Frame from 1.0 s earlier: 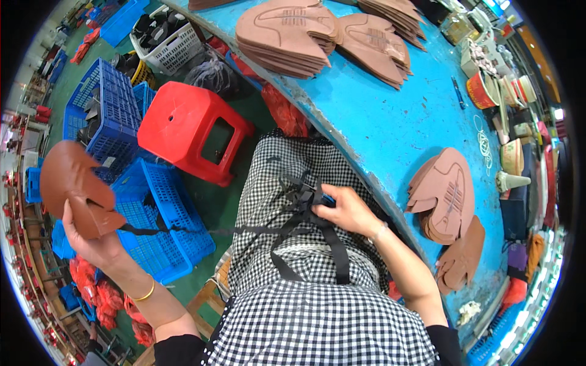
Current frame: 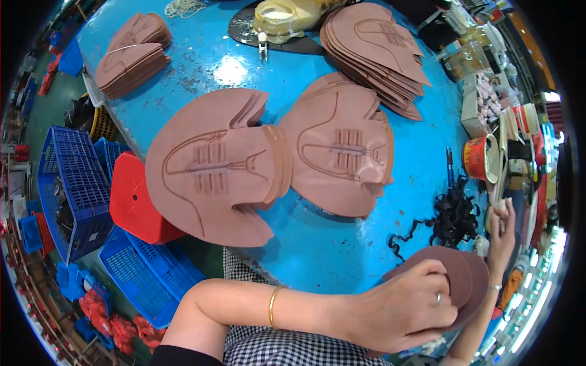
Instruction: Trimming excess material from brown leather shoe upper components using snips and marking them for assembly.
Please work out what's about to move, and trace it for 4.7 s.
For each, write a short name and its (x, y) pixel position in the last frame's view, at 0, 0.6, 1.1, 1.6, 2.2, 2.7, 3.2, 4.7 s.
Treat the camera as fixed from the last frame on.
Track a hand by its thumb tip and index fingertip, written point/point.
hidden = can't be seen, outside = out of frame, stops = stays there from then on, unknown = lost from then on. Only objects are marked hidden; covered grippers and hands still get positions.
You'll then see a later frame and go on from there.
stitched brown leather shoe upper: (449, 284) (273, 281) hidden hidden hidden hidden hidden hidden
embossed brown leather shoe upper: hidden hidden hidden hidden hidden hidden (63, 347) outside
left hand: (438, 332)/(439, 320) (203, 325)/(247, 254) unknown
right hand: (495, 218)/(505, 200) (421, 210)/(359, 190) unknown

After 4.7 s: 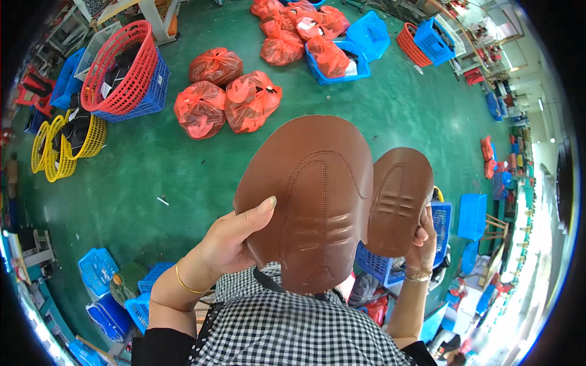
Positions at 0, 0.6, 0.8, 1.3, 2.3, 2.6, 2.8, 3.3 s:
stitched brown leather shoe upper: (307, 201) (194, 238) (190, 221) (199, 116) (367, 57) (402, 37) (413, 30) (458, 58)
embossed brown leather shoe upper: (398, 201) (365, 275) (350, 259) (288, 155) hidden hidden hidden (459, 60)
left hand: (269, 202)/(304, 189) (180, 237)/(183, 230) (176, 218)/(180, 214) (191, 111)/(194, 114) (356, 47)/(353, 58) (387, 25)/(389, 35) (402, 20)/(401, 27) (432, 38)/(430, 42)
right hand: (425, 211)/(422, 196) (370, 278)/(369, 274) (360, 264)/(358, 260) (294, 161)/(295, 162) (387, 62)/(386, 65) (416, 41)/(414, 44) (426, 35)/(424, 38) (463, 62)/(462, 65)

